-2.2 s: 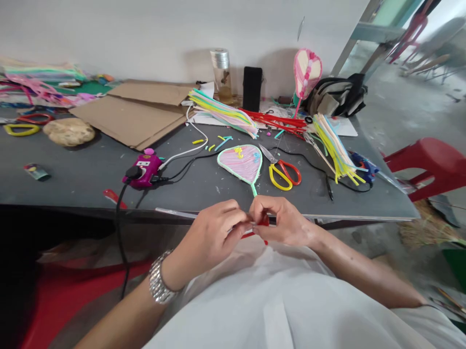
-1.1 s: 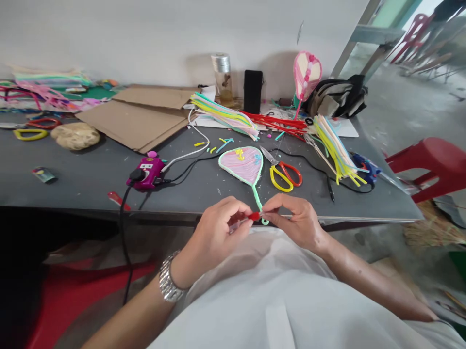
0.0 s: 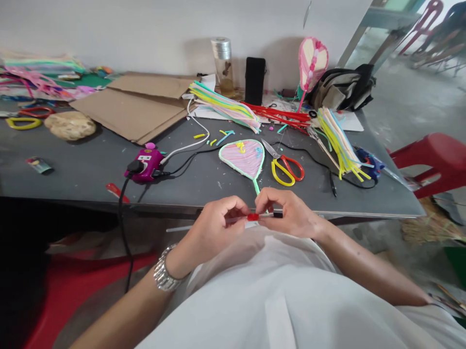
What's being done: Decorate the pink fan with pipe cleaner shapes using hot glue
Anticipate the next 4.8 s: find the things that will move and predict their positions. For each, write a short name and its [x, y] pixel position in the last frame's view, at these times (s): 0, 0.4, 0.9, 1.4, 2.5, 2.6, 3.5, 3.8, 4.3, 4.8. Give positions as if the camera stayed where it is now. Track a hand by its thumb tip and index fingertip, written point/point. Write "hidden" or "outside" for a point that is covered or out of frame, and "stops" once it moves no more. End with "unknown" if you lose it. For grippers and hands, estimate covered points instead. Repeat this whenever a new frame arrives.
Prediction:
red pipe cleaner: [253, 217] [256, 222] [256, 218] [262, 231] [255, 202] [255, 202] [253, 207] [253, 212] [259, 215] [236, 205]
translucent glue stick: [227, 221] [224, 224] [196, 217] [236, 227] [263, 193] [264, 194] [191, 232] [228, 221] [208, 210] [175, 204]
left hand: [245, 219]/[248, 221] [246, 221]/[251, 222] [240, 215]/[247, 219] [252, 221]/[251, 226] [256, 211]/[258, 210] [255, 212]/[258, 211] [245, 212]/[250, 213] [245, 214]/[252, 214] [251, 218]/[254, 222] [234, 206]/[233, 212]
right hand: [261, 221]/[262, 217] [257, 232]/[263, 220] [261, 231]/[266, 217] [264, 236]/[271, 227] [263, 206]/[256, 200] [263, 206]/[256, 202] [261, 210]/[261, 214] [260, 214]/[260, 216] [260, 225]/[264, 217] [269, 241]/[275, 229]

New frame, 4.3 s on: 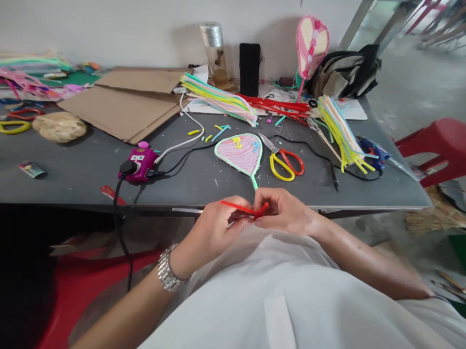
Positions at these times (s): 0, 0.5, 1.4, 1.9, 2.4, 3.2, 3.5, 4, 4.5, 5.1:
red pipe cleaner: [256, 213] [231, 205] [253, 200] [254, 197] [254, 198] [254, 199] [254, 197] [255, 200] stops
translucent glue stick: [202, 211] [167, 207] [235, 212] [196, 235] [233, 215] [197, 224] [197, 227] [200, 228] [200, 222] [204, 223]
left hand: [248, 217]/[252, 221] [229, 206]/[229, 212] [248, 209]/[248, 209] [245, 206]/[248, 207] [245, 204]/[250, 203] [242, 208]/[249, 209] [243, 206]/[249, 204] [246, 206]/[249, 210] [245, 206]/[248, 213] [245, 210]/[249, 219]
right hand: [258, 225]/[261, 216] [266, 242]/[272, 228] [266, 199]/[260, 201] [262, 198]/[255, 194] [261, 199]/[254, 193] [262, 202]/[256, 204] [262, 200]/[255, 197] [261, 202]/[257, 205] [261, 202]/[255, 200] [270, 196]/[262, 188]

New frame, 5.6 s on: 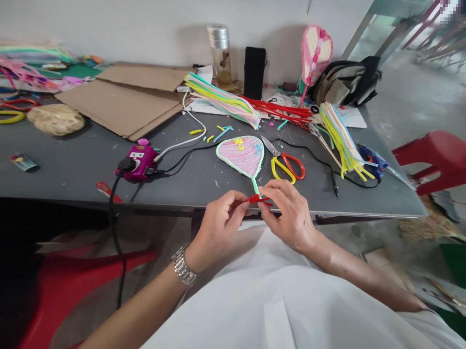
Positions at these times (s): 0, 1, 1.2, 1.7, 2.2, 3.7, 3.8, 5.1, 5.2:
red pipe cleaner: [255, 200] [255, 205] [256, 206] [254, 206] [255, 208] [272, 215] [273, 226] [290, 177] [292, 176]
translucent glue stick: [232, 212] [200, 233] [202, 235] [198, 237] [200, 236] [201, 220] [204, 219] [260, 191] [262, 192]
left hand: [248, 203]/[248, 207] [249, 211]/[252, 212] [250, 212]/[255, 212] [249, 210]/[247, 214] [250, 213]/[248, 216] [253, 220]/[247, 229] [255, 225]/[248, 236] [253, 183]/[254, 187] [252, 183]/[253, 187]
right hand: [264, 203]/[258, 193] [262, 205]/[253, 206] [263, 207]/[256, 209] [258, 206]/[250, 207] [262, 208]/[255, 213] [260, 230]/[265, 224] [264, 241]/[268, 230] [285, 181]/[287, 180] [284, 181]/[286, 180]

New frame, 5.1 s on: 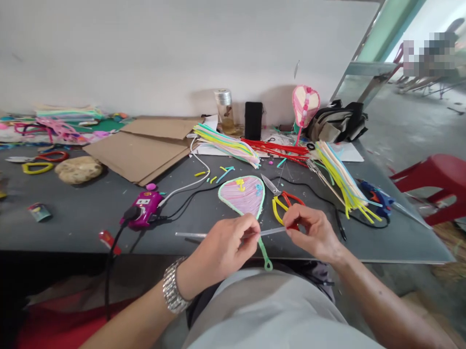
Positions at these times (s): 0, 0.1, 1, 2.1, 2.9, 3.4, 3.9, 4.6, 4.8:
red pipe cleaner: [293, 227] [294, 226] [320, 265] [292, 192] [269, 192] [242, 191] [236, 184] [262, 166] [261, 168]
translucent glue stick: [264, 233] [265, 234] [266, 268] [203, 166] stops
left hand: [254, 236]/[256, 241] [253, 236]/[255, 241] [263, 259]/[254, 277] [299, 197]/[286, 197] [272, 195]/[267, 196] [239, 194]/[243, 188] [234, 188]/[231, 185] [262, 166]/[257, 169] [261, 168]/[257, 172]
right hand: [288, 232]/[289, 231] [286, 231]/[288, 231] [310, 271]/[324, 262] [309, 165]/[295, 175] [287, 176]/[275, 176] [244, 192]/[245, 191] [238, 186]/[239, 188] [266, 167]/[265, 170] [265, 169]/[262, 171]

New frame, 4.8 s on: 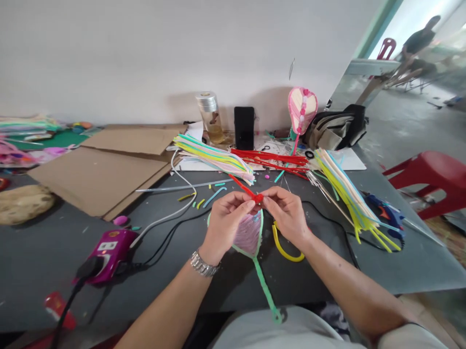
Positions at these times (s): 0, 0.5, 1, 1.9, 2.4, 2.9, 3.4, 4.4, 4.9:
red pipe cleaner: [257, 198] [256, 201] [260, 201] [259, 207] stops
left hand: [257, 201]/[252, 203] [256, 202]/[252, 207] [259, 204]/[255, 204] [259, 206]/[255, 213] [259, 210]/[256, 212] [258, 207]/[256, 210] [262, 209]/[260, 207] [259, 209]/[257, 205] [260, 211]/[255, 209]
right hand: [262, 198]/[259, 199] [262, 204]/[259, 206] [263, 203]/[262, 204] [260, 211]/[263, 209] [259, 211]/[262, 209] [258, 210]/[263, 207] [258, 210]/[268, 207] [257, 205]/[266, 205] [261, 208]/[263, 208]

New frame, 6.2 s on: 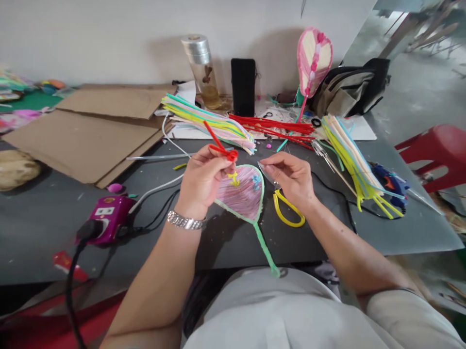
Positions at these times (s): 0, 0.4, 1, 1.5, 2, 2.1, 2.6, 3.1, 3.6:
red pipe cleaner: [229, 155] [256, 170] [258, 175] [259, 172] [261, 172] [261, 169] [263, 173] [261, 172] [256, 164]
left hand: [237, 163]/[228, 163] [259, 176]/[251, 174] [261, 180]/[255, 179] [259, 175]/[253, 175] [263, 174]/[257, 174] [263, 173]/[256, 168] [262, 179]/[264, 175] [260, 179]/[271, 166] [258, 168]/[255, 161]
right hand: [264, 168]/[260, 166] [261, 170]/[260, 172] [261, 173]/[264, 177] [260, 176]/[265, 174] [262, 173]/[267, 173] [264, 174]/[267, 174] [266, 172]/[270, 176] [265, 170]/[268, 174] [263, 170]/[261, 169]

